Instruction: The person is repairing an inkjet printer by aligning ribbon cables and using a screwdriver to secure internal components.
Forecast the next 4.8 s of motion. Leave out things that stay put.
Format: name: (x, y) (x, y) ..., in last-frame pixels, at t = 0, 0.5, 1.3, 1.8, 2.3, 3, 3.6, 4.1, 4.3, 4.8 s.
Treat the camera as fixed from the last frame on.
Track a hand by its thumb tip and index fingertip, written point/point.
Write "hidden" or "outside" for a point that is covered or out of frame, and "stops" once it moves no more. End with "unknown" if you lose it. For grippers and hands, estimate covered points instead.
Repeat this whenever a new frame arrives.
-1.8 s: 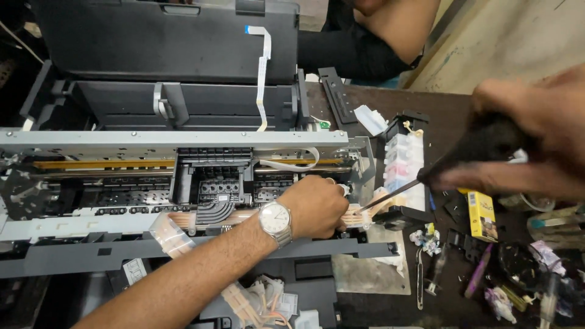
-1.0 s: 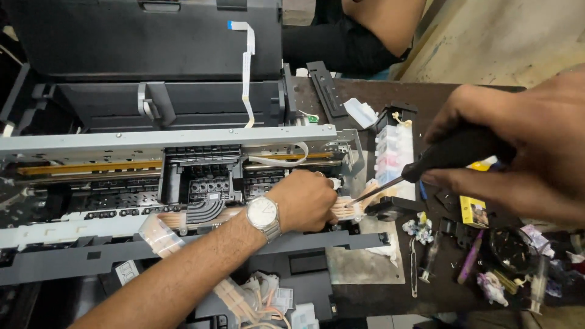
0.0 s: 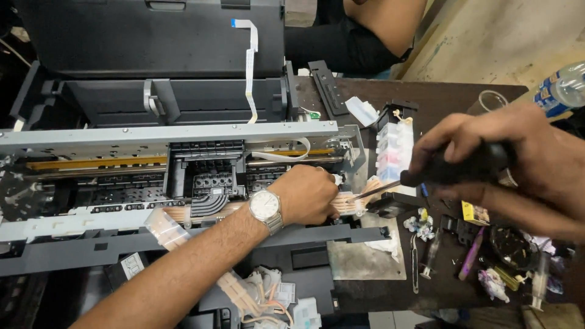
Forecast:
black-handled screwdriver: (422, 175) (420, 163) (424, 160) (412, 150) (410, 154) (412, 158) (511, 181) (513, 252) (524, 266) (463, 245)
left hand: (337, 213)/(313, 204) (335, 211)/(315, 204) (336, 212)/(316, 205) (338, 212)/(315, 205) (339, 213)/(316, 205) (339, 213)/(314, 206) (336, 218)/(330, 195) (336, 215)/(340, 207) (336, 213)/(346, 205) (335, 214)/(350, 202)
right hand: (437, 186)/(448, 151) (417, 186)/(447, 127) (438, 169)/(435, 134) (425, 165)/(422, 117) (409, 170)/(425, 113) (415, 169)/(437, 122) (527, 181)/(531, 156) (521, 307)/(573, 280) (584, 307)/(583, 294) (467, 262)/(489, 276)

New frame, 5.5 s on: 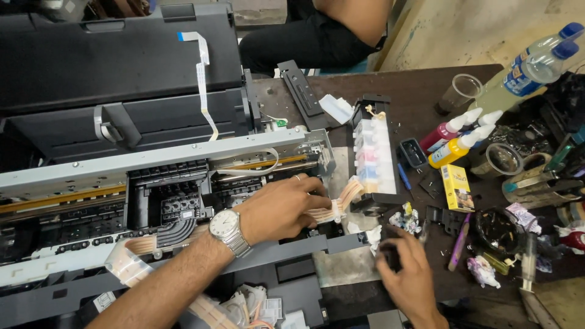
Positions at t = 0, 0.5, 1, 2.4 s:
left hand: (312, 223)/(329, 207) (312, 222)/(327, 208) (312, 221)/(327, 211) (311, 224)/(315, 199)
right hand: (379, 257)/(382, 249) (347, 225)/(345, 207) (357, 221)/(344, 209) (362, 215)/(345, 200)

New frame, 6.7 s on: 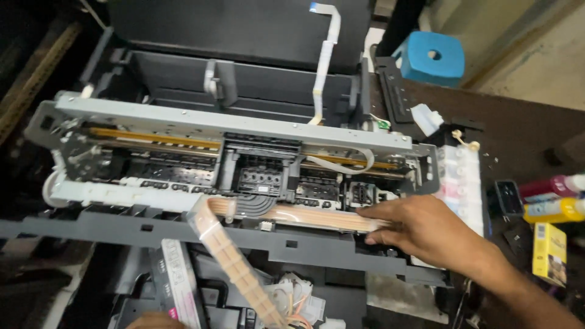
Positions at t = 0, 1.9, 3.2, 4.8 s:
flat ribbon of translucent orange ink tubes: (356, 222) (387, 229) (399, 231) (406, 233)
right hand: (367, 242)/(359, 211) (399, 226)/(387, 212) (435, 288)/(442, 275) (500, 311)/(499, 309)

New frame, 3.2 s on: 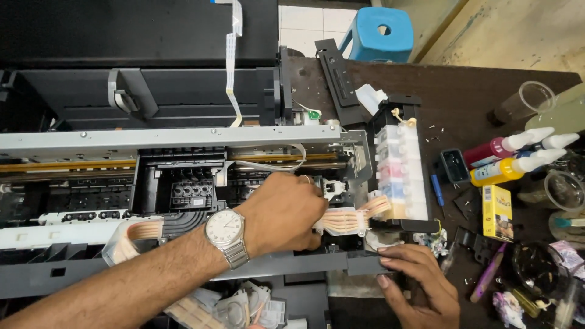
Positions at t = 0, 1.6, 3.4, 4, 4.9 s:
black-handled screwdriver: hidden (471, 282) (492, 246) (456, 269) (427, 255)
left hand: (318, 240)/(299, 226) (344, 240)/(313, 228) (350, 216)/(341, 210) (351, 214)/(338, 212) (345, 210)/(336, 210)
right hand: (378, 274)/(383, 260) (453, 279)/(454, 277) outside outside outside

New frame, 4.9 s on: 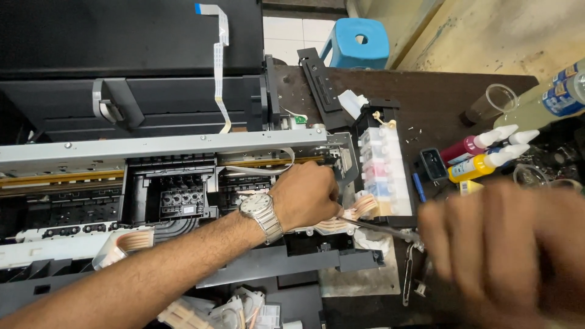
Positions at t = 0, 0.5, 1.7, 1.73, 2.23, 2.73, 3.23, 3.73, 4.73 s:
black-handled screwdriver: (411, 239) (386, 228) (391, 217) (389, 218) (400, 204) (407, 195) (428, 194) (428, 192) (415, 192)
right hand: (550, 312)/(566, 294) (548, 266)/(471, 272) (560, 234)/(522, 241) (544, 244)/(517, 250) unknown

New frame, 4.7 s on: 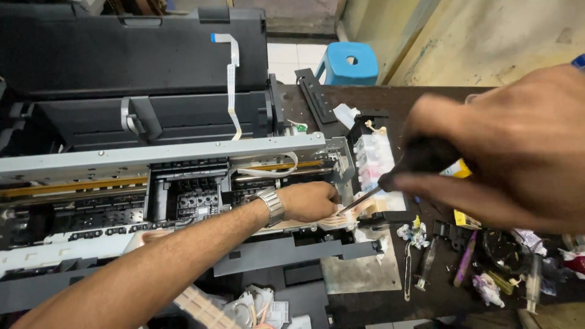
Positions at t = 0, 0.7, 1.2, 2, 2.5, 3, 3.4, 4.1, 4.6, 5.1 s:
black-handled screwdriver: (399, 175) (397, 178) (404, 184) (407, 182) (405, 173) (417, 183) (400, 192) (394, 196) (392, 182) (398, 190)
right hand: (398, 189)/(419, 148) (418, 192)/(405, 144) (423, 205)/(409, 162) (417, 206)/(434, 142) (407, 190)/(437, 133) (449, 186)/(443, 146) (451, 156)/(468, 148) (507, 159)/(472, 175) (454, 126)/(434, 126) (477, 129)/(459, 135)

